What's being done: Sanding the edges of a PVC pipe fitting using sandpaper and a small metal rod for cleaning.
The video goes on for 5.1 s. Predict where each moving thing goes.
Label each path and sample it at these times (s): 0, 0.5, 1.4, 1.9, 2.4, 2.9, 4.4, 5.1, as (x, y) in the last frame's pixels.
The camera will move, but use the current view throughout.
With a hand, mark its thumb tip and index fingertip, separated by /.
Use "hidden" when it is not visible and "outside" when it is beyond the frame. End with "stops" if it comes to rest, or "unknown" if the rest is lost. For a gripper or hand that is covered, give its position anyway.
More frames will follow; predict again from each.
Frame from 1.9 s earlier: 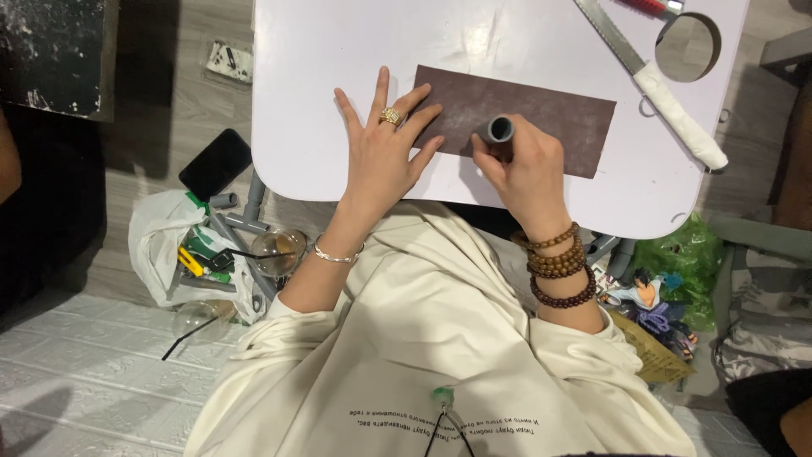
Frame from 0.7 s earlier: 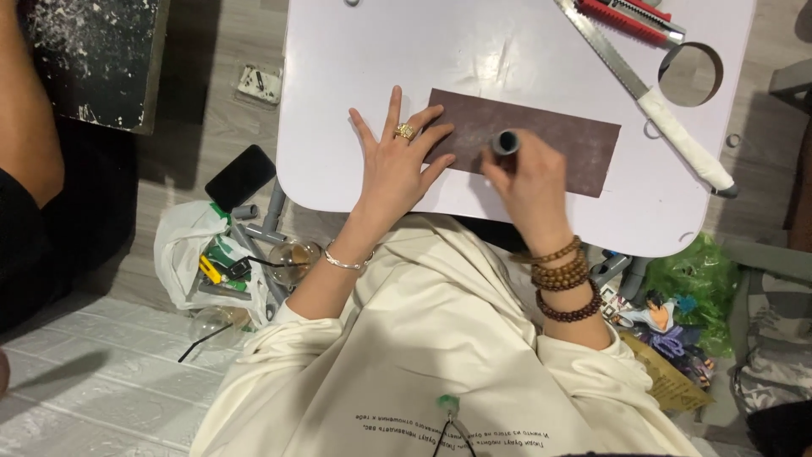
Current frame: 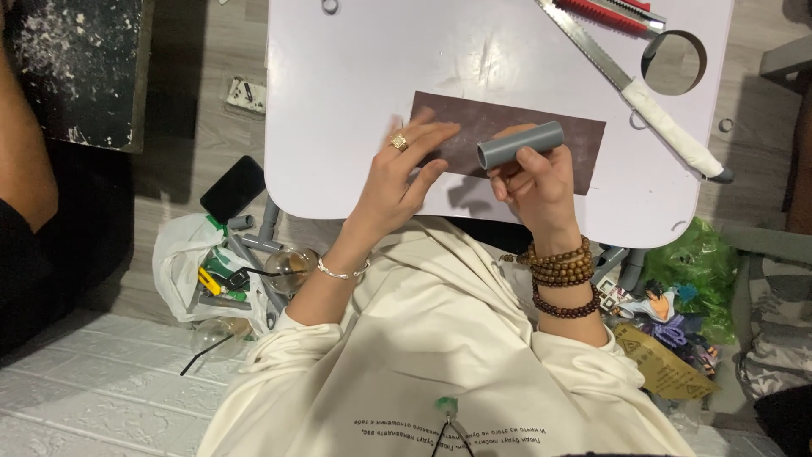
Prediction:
grey PVC pipe: (520, 145) (470, 134) (447, 135) (449, 130) (444, 148) (467, 183) (491, 150) (491, 148)
long knife with white-wrapped handle: (628, 88) (628, 88) (528, 145) (486, 162) (500, 157) (467, 123) (488, 119) (488, 115)
short grey PVC ring: (330, 5) hidden hidden hidden hidden (416, 65) (458, 156) (463, 161)
left hand: (452, 166)/(458, 128) (459, 156)/(457, 126) (450, 144)/(457, 128) (447, 141)/(454, 125) (390, 44)/(382, 38) (416, 82)/(418, 52) (465, 173)/(460, 137) (472, 178)/(460, 143)
right hand: (521, 148)/(498, 138) (586, 137)/(621, 98) (548, 208)/(550, 177) (507, 216)/(509, 188) (514, 206)/(512, 184) (434, 188)/(486, 146) (505, 155)/(507, 137) (514, 153)/(514, 133)

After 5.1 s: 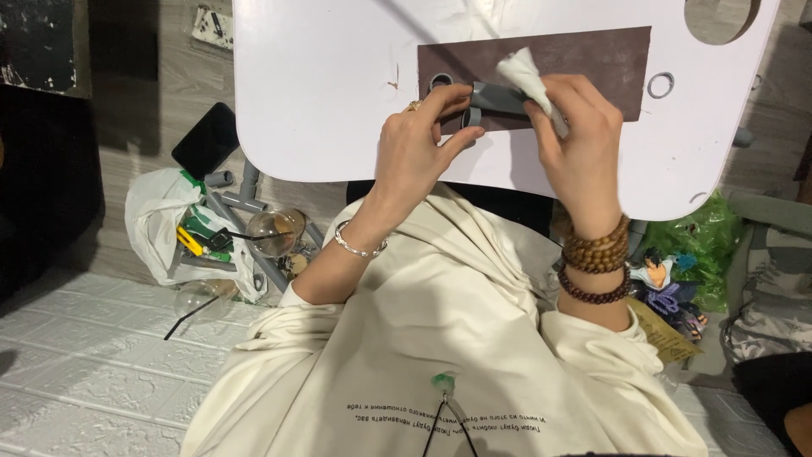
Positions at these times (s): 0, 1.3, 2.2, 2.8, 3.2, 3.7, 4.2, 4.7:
grey PVC pipe: (505, 100) (507, 102) (512, 101) (551, 73) (551, 79) (525, 143) (524, 146) (560, 99)
long knife with white-wrapped handle: (510, 60) (536, 72) (532, 69) (586, 46) (611, 42) (544, 74) (544, 76) (706, 49)
short grey PVC ring: (472, 118) (476, 113) (479, 119) (471, 108) (476, 100) (444, 86) (455, 91) (481, 125)
left hand: (479, 137)/(468, 93) (483, 128)/(471, 85) (471, 111)/(470, 104) (463, 101)/(475, 92) (465, 96)/(482, 84) (437, 81)/(445, 70) (462, 102)/(462, 69) (478, 152)/(474, 106)
right hand: (532, 107)/(534, 83) (539, 128)/(545, 104) (537, 118)/(546, 93) (576, 94)/(590, 73) (583, 93)/(612, 66) (550, 117)/(565, 92) (549, 120)/(565, 126) (616, 107)/(607, 117)

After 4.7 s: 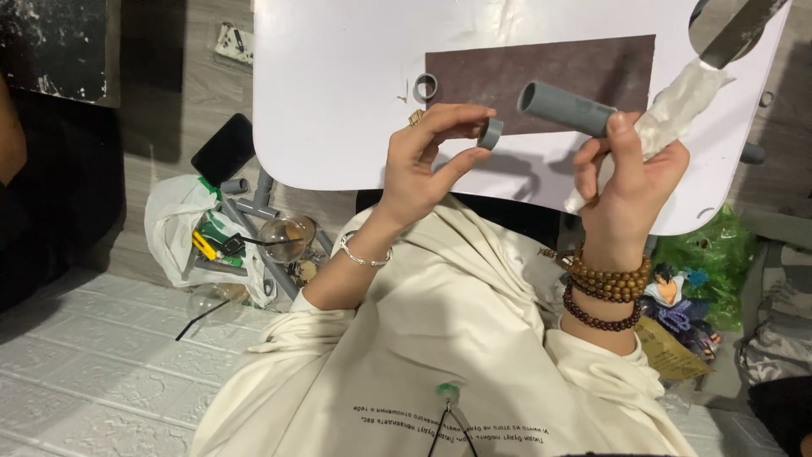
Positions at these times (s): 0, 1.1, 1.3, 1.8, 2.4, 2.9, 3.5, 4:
grey PVC pipe: (567, 109) (547, 118) (540, 100) (524, 94) (523, 88) stops
long knife with white-wrapped handle: (708, 63) (676, 71) (651, 42) (591, 36) (568, 53) (557, 58) (558, 57) (592, 54)
short grey PVC ring: (490, 132) (496, 139) (496, 121) (484, 107) (489, 104) stops
left hand: (487, 158)/(484, 114) (491, 159)/(495, 126) (491, 143)/(494, 105) (483, 118)/(483, 99) (487, 113)/(484, 95) (485, 111)/(484, 94) (481, 101)/(484, 93) (480, 96)/(482, 90)
right hand: (622, 117)/(612, 127) (593, 124)/(588, 130) (581, 103)/(573, 118) (562, 92)/(556, 103) (565, 100)/(571, 70) (545, 108)/(543, 105) (552, 111)/(543, 112) (555, 111)/(560, 101)

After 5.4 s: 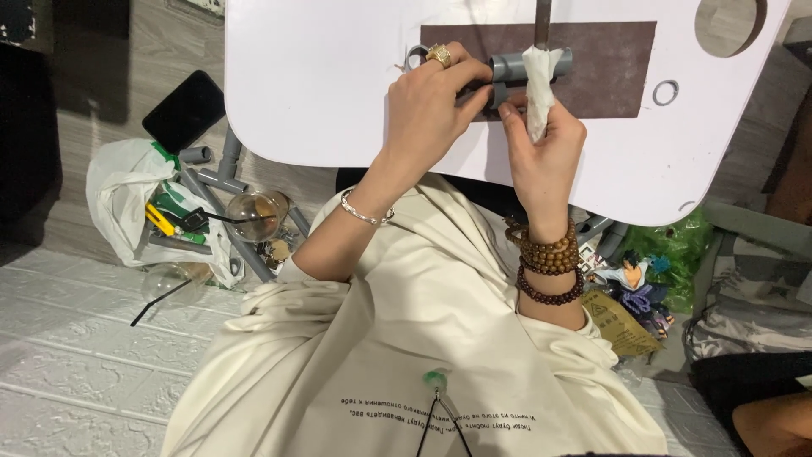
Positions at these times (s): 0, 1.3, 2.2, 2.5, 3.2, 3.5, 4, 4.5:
long knife with white-wrapped handle: (542, 48) (538, 51) (510, 135) stops
right hand: (506, 109)/(508, 104) (510, 112)/(512, 98) (509, 199)/(532, 134) stops

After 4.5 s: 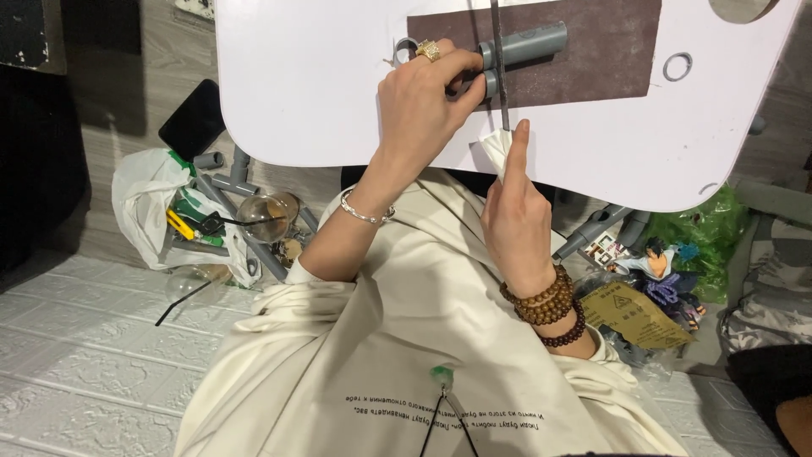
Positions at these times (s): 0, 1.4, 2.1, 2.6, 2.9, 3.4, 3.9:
short grey PVC ring: (490, 84) (488, 85) (490, 86) (401, 27) (392, 31) (376, 39) (376, 39)
left hand: (479, 74)/(478, 69) (477, 74)/(477, 70) (473, 83)/(474, 80) (395, 31)/(384, 30) (379, 18)/outside (481, 73)/(478, 43) (483, 71)/(477, 48)
right hand: (504, 187)/(528, 126) (501, 187)/(527, 126) (503, 186)/(528, 126) (503, 187)/(531, 128) (503, 187)/(531, 129) (501, 186)/(528, 132) (509, 171)/(517, 164)

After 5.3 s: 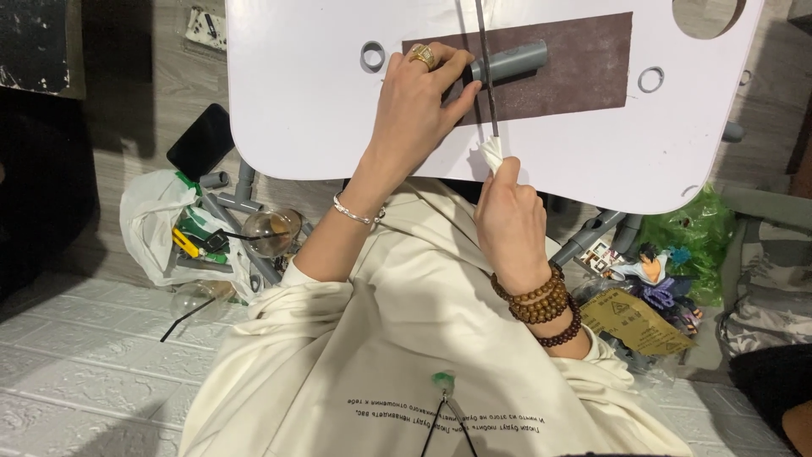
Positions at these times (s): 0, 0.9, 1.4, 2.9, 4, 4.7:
long knife with white-wrapped handle: (495, 133) (494, 125) (495, 124) (529, 112) (533, 111) (499, 116)
right hand: (493, 176)/(501, 183) (491, 170)/(498, 174) (491, 170)/(497, 172) (522, 154)/(512, 167) (530, 150)/(526, 151) (513, 168)/(523, 112)

